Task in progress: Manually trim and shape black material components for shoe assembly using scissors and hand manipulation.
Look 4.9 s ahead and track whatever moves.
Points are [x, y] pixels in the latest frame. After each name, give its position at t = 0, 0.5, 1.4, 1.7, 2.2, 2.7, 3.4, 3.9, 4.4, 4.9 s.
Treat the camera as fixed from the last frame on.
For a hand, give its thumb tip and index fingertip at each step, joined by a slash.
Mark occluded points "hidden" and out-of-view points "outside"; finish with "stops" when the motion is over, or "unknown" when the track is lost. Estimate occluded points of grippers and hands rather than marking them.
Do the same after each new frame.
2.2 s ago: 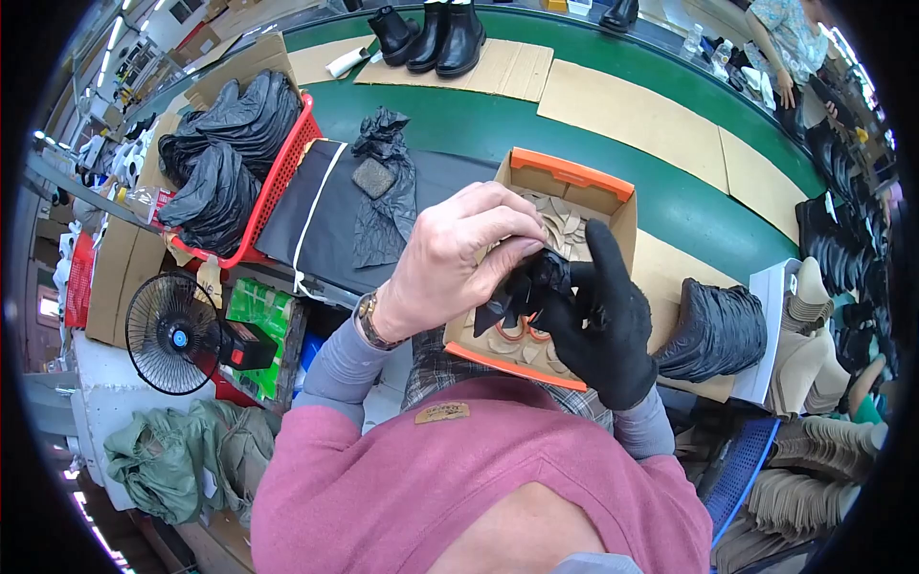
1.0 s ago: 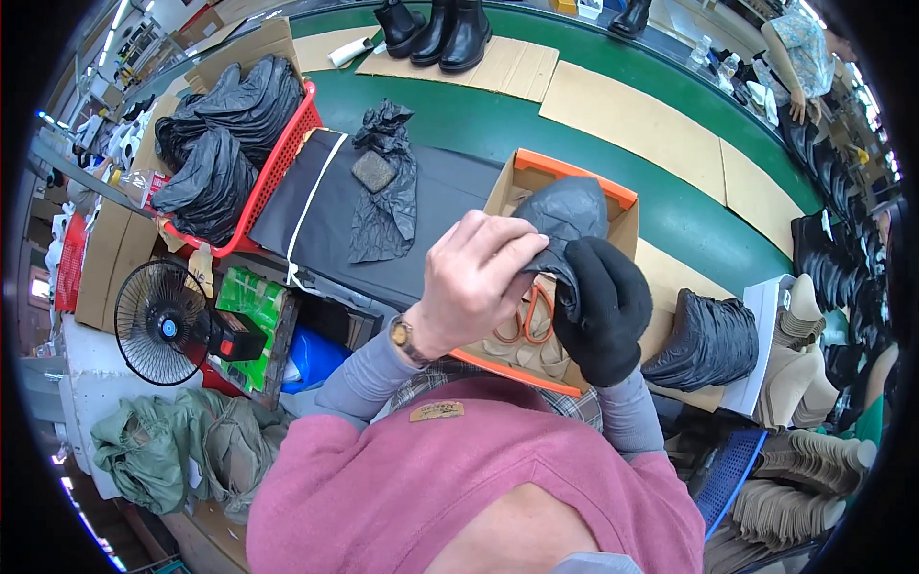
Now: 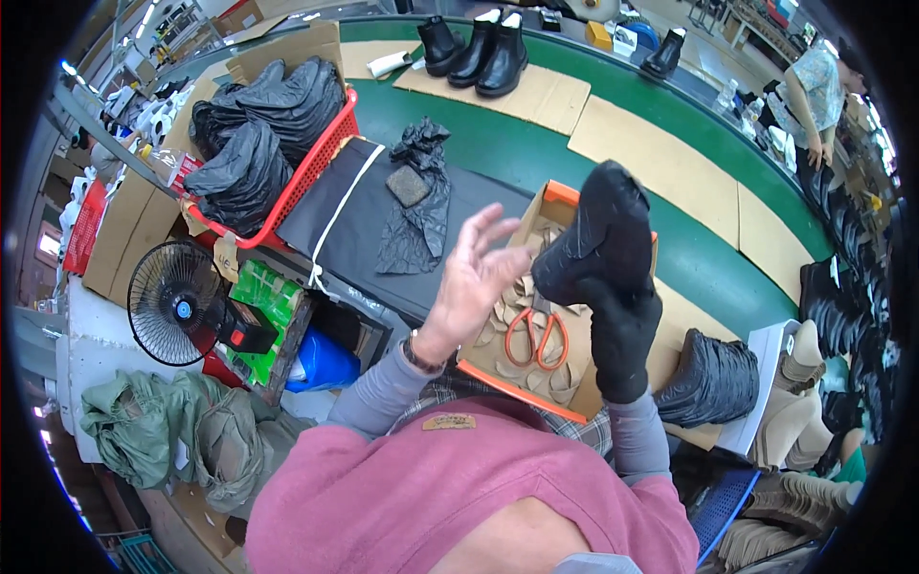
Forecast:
black paper-wrapped shoe insert: [596, 237] [536, 237] hidden hidden hidden hidden hidden hidden hidden hidden
black paper-wrapped shoe insert: hidden hidden hidden hidden hidden hidden hidden [679, 371] [689, 365] [689, 352]
left hand: [532, 269]/[511, 218] [534, 299]/[503, 208] [198, 212]/[189, 173] [226, 207]/[219, 181] [227, 200]/[226, 186] [255, 177]/[233, 119] [265, 181]/[239, 136] [308, 108]/[310, 47] [600, 335]/[648, 292] [590, 351]/[631, 296]
right hand: [575, 293]/[587, 254] [544, 287]/[534, 273] [604, 243]/[583, 218] [607, 243]/[592, 224] [606, 256]/[594, 235] [629, 278]/[617, 256] [633, 310]/[634, 280] [702, 376]/[708, 373] [668, 371]/[692, 344] [713, 365]/[711, 350]

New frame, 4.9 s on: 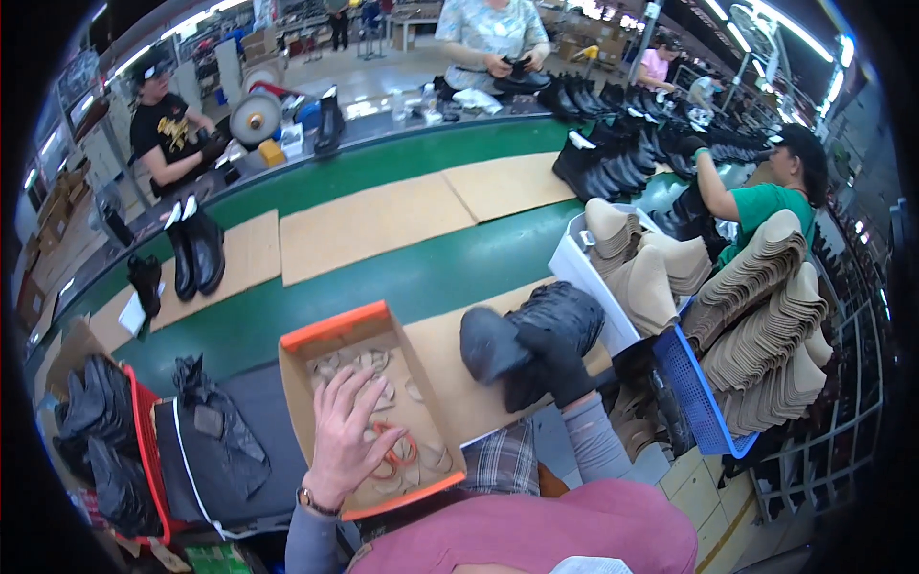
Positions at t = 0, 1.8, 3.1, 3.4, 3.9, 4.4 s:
black paper-wrapped shoe insert: [497, 349] [341, 472] [361, 494] [376, 504] [369, 497] [338, 458]
left hand: [403, 437]/[384, 382] [328, 438]/[306, 445] [351, 488]/[311, 436] [361, 496]/[324, 443] [360, 492]/[334, 447] [323, 459]/[293, 448]
right hand: [526, 336]/[516, 326] [386, 436]/[377, 425] [361, 425]/[338, 411] [366, 439]/[361, 446] [359, 451]/[351, 451] [371, 480]/[341, 433]

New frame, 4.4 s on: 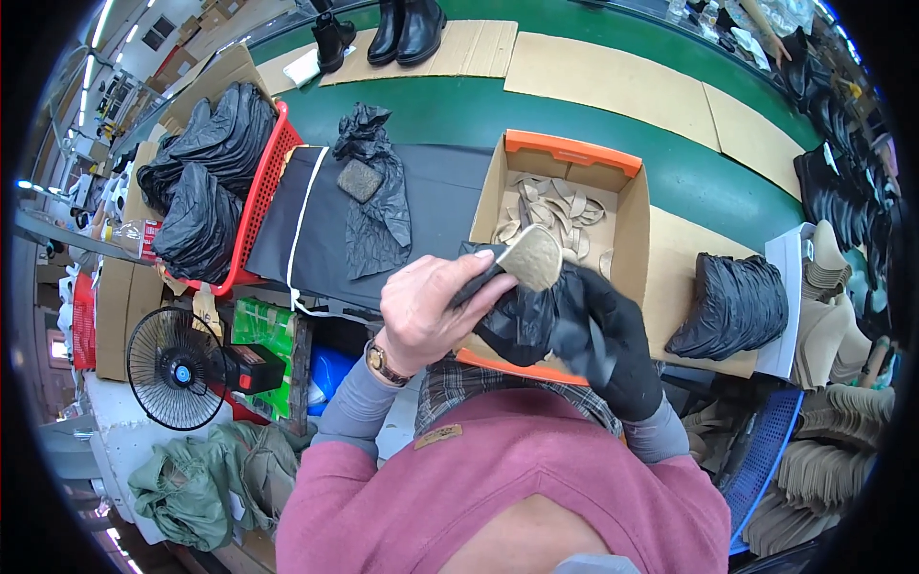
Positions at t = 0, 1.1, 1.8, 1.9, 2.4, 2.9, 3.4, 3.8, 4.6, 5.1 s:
black paper-wrapped shoe insert: [528, 294] [509, 273] [456, 248] [463, 247] [447, 266] [521, 275] [527, 284] [519, 292] stops
orange-handled scissors: [531, 263] [531, 263] [531, 263] [535, 275] [527, 267] [608, 302] [600, 298] [583, 304] [577, 306] [568, 304]
left hand: [506, 284]/[489, 252] [519, 328]/[488, 214] [422, 251]/[432, 202] [428, 245]/[440, 195] [418, 263]/[426, 218] [484, 261]/[504, 222] [494, 267]/[516, 228] [491, 273]/[509, 235] [494, 282]/[514, 242] [499, 276]/[510, 237]
right hand: [543, 339]/[544, 266] [523, 308]/[543, 272] [534, 315]/[544, 297] [535, 321]/[542, 303] [575, 334]/[572, 316] [593, 408]/[620, 318] [617, 380]/[607, 339] [614, 384]/[609, 322] [612, 393]/[616, 326] [611, 385]/[615, 331]

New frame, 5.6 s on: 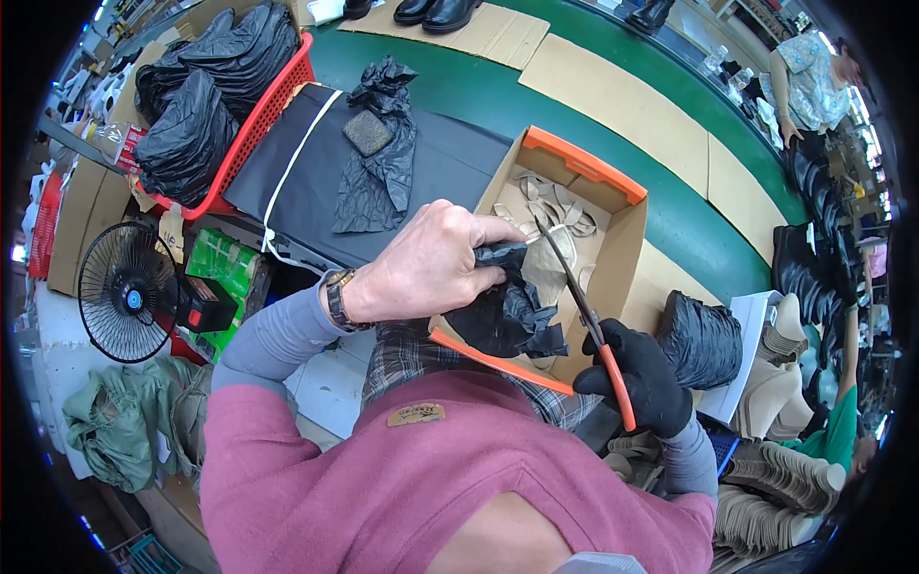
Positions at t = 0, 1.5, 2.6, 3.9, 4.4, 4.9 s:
black paper-wrapped shoe insert: [517, 298] [507, 309] [530, 305] [544, 302] [553, 281] [530, 243]
orange-handled scissors: [590, 320] [582, 323] [574, 304] [525, 285] stops
left hand: [491, 276]/[511, 241] [501, 303]/[518, 280] [518, 300]/[543, 272] [500, 297]/[552, 269] [500, 282]/[549, 265] [534, 278]/[518, 185]
right hand: [570, 390]/[598, 353] [566, 390]/[582, 359] [562, 359]/[556, 347] [561, 362]/[608, 243] [549, 310]/[575, 234] [548, 294]/[548, 246]

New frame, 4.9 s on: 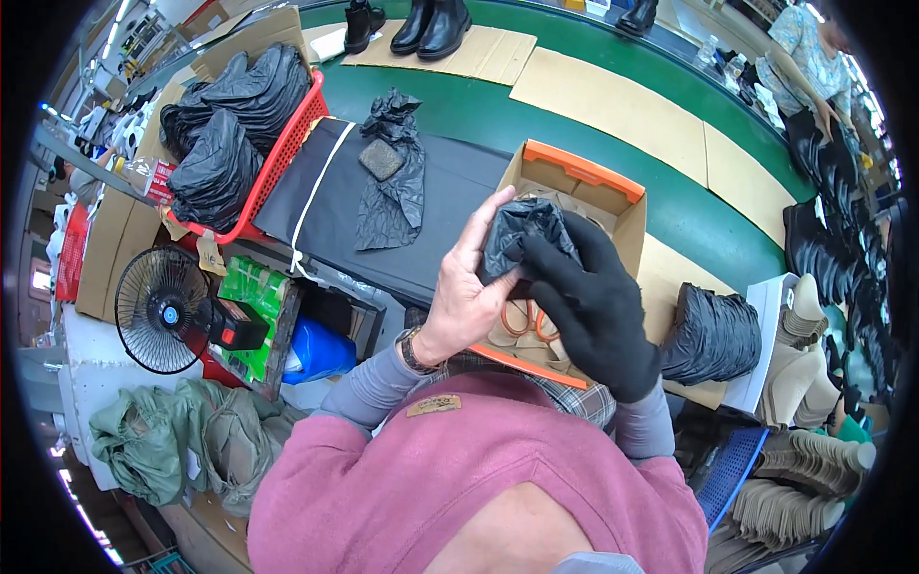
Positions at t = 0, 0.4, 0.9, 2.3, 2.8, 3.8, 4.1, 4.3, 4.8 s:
black paper-wrapped shoe insert: [524, 241] [550, 257] [561, 238] [154, 111] hidden hidden hidden hidden hidden
black paper-wrapped shoe insert: hidden hidden hidden hidden hidden [686, 339] [687, 330] [664, 320] [670, 270]
left hand: [532, 273]/[509, 191] [540, 284]/[549, 206] [522, 282]/[553, 274] [164, 141]/[137, 114] [215, 202]/[201, 159] unknown
right hand: [546, 286]/[538, 241] [560, 264]/[571, 225] [596, 244]/[602, 211] [614, 192]/[578, 166] [584, 182]/[559, 173] [733, 320]/[740, 314] [683, 340]/[699, 339] [656, 339]/[668, 341] [659, 329]/[664, 300]

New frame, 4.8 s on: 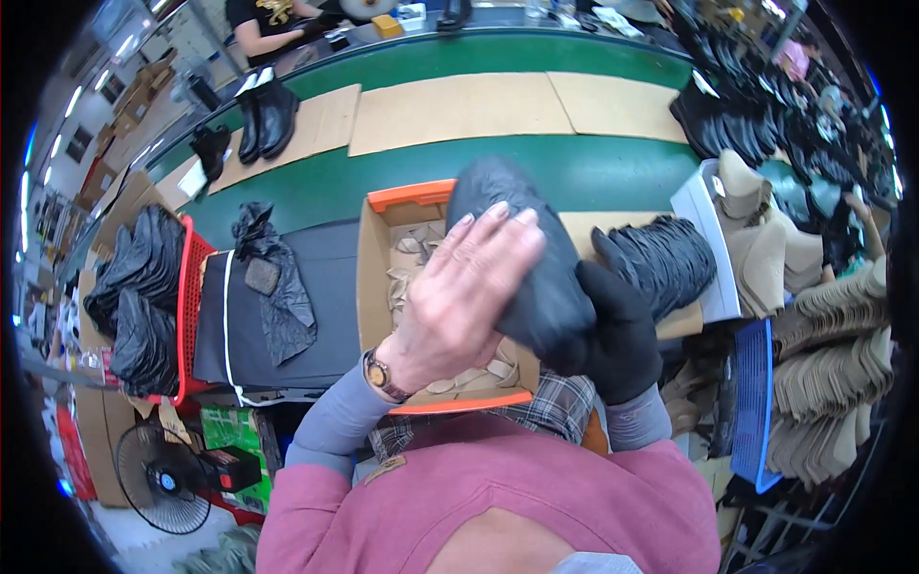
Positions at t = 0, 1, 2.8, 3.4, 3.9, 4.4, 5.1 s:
black paper-wrapped shoe insert: [524, 258] [366, 300] [410, 366] [380, 339] [372, 311] [373, 317] [384, 305]
left hand: [499, 294]/[529, 242] [356, 294]/[349, 285] [393, 375]/[372, 338] [347, 330]/[314, 283] [375, 353]/[321, 266] [372, 357]/[350, 302] [380, 332]/[355, 281]
right hand: [557, 318]/[547, 286] [421, 296]/[395, 252] [432, 285]/[423, 290] [413, 309]/[388, 293] [410, 333]/[419, 260] [405, 366]/[399, 313] [404, 334]/[419, 301]

